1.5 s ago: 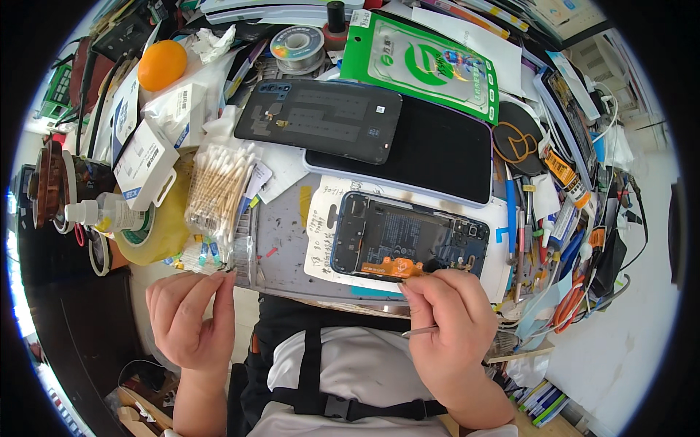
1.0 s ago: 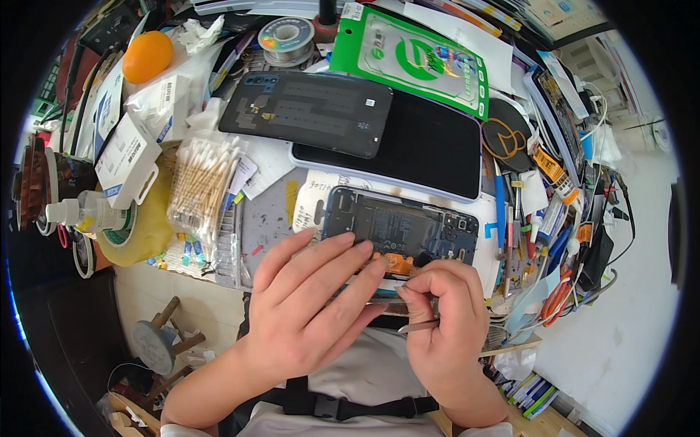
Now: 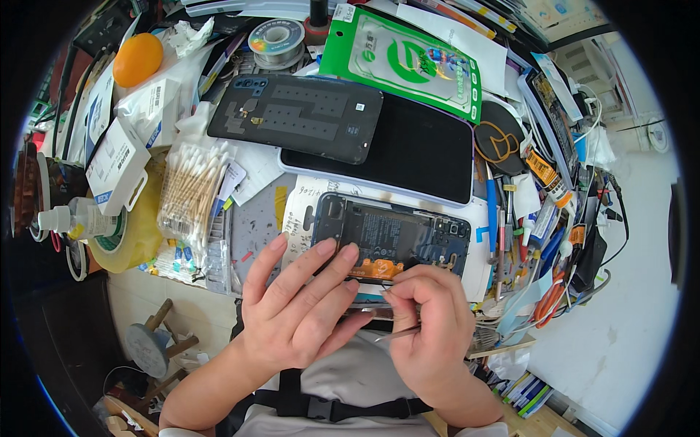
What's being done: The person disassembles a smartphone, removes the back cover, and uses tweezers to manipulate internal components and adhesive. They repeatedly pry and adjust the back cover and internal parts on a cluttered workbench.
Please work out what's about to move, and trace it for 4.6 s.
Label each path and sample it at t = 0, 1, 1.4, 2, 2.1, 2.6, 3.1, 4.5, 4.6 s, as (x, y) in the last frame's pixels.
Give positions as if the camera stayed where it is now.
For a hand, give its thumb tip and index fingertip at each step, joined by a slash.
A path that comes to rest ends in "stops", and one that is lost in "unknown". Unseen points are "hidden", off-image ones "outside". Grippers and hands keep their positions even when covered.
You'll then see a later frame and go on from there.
metal tweezers: (402, 332) (405, 349) (405, 355) (406, 355) (406, 354) (481, 329) (545, 297) (505, 226) (503, 227)
left hand: (363, 308)/(343, 288) (377, 281)/(359, 285) (344, 286)/(339, 294) (182, 254)/(181, 258) (193, 265)/(193, 264) (190, 252)/(199, 244) (312, 337)/(299, 293) (413, 326)/(397, 276) (413, 325)/(397, 275)
right hand: (387, 292)/(402, 283) (434, 322)/(433, 292) (407, 320)/(409, 310) (404, 321)/(408, 311) (404, 324)/(408, 312) (440, 357)/(443, 346) (550, 321)/(546, 305) (512, 237)/(521, 224) (510, 237)/(519, 225)

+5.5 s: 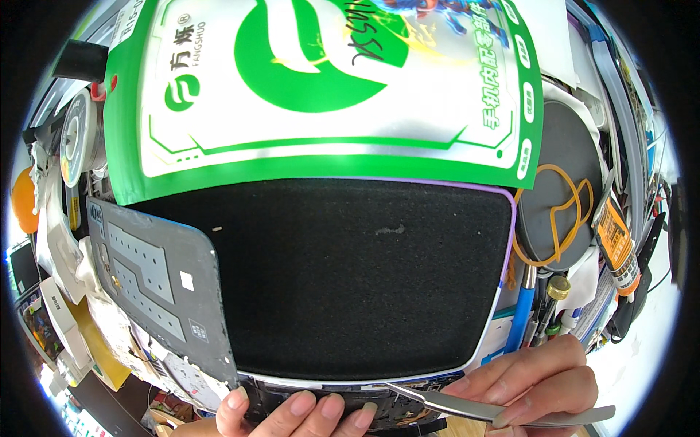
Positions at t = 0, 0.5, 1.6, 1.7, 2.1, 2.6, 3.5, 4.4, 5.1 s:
opened blue smartphone: (345, 404) (345, 404) (345, 404) (345, 404) (345, 404) (340, 396) outside outside outside
metal tweezers: (498, 413) (496, 413) (498, 411) (498, 414) (472, 407) (448, 400) hidden outside outside
right hand: (480, 435)/(509, 408) (482, 432)/(508, 408) (485, 427)/(508, 406) (495, 434)/(515, 409) outside/(490, 431) (419, 419)/(464, 374) outside outside outside

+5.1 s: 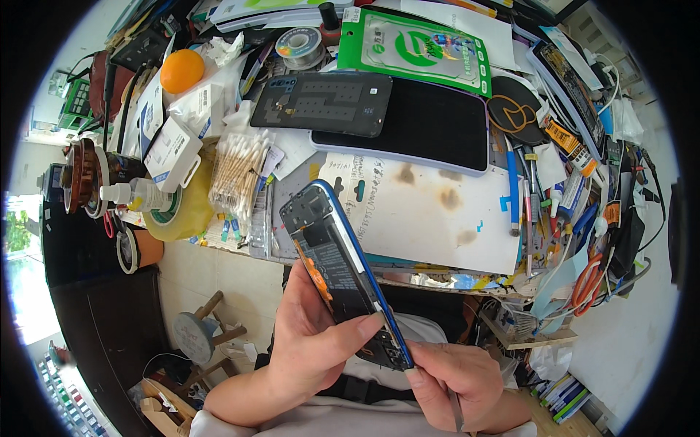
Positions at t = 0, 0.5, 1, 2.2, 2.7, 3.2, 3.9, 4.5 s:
opened blue smartphone: (342, 279) (345, 280) (339, 290) (331, 297) (330, 292) (329, 294) (328, 298) (269, 365)
metal tweezers: (455, 408) (452, 412) (464, 336) (464, 339) (464, 338) (465, 337) (468, 337) hidden
left hand: (373, 320)/(341, 232) (372, 322)/(344, 235) (378, 346)/(335, 256) (377, 351)/(327, 259) (369, 348)/(327, 260) (374, 347)/(325, 260) (378, 354)/(326, 260) (341, 429)/(303, 300)
right hand: (406, 372)/(406, 345) (405, 374)/(404, 348) (404, 349)/(381, 318) (401, 354)/(378, 326) (400, 360)/(374, 329) (400, 359)/(374, 327) (399, 358)/(376, 331) (366, 412)/(351, 394)

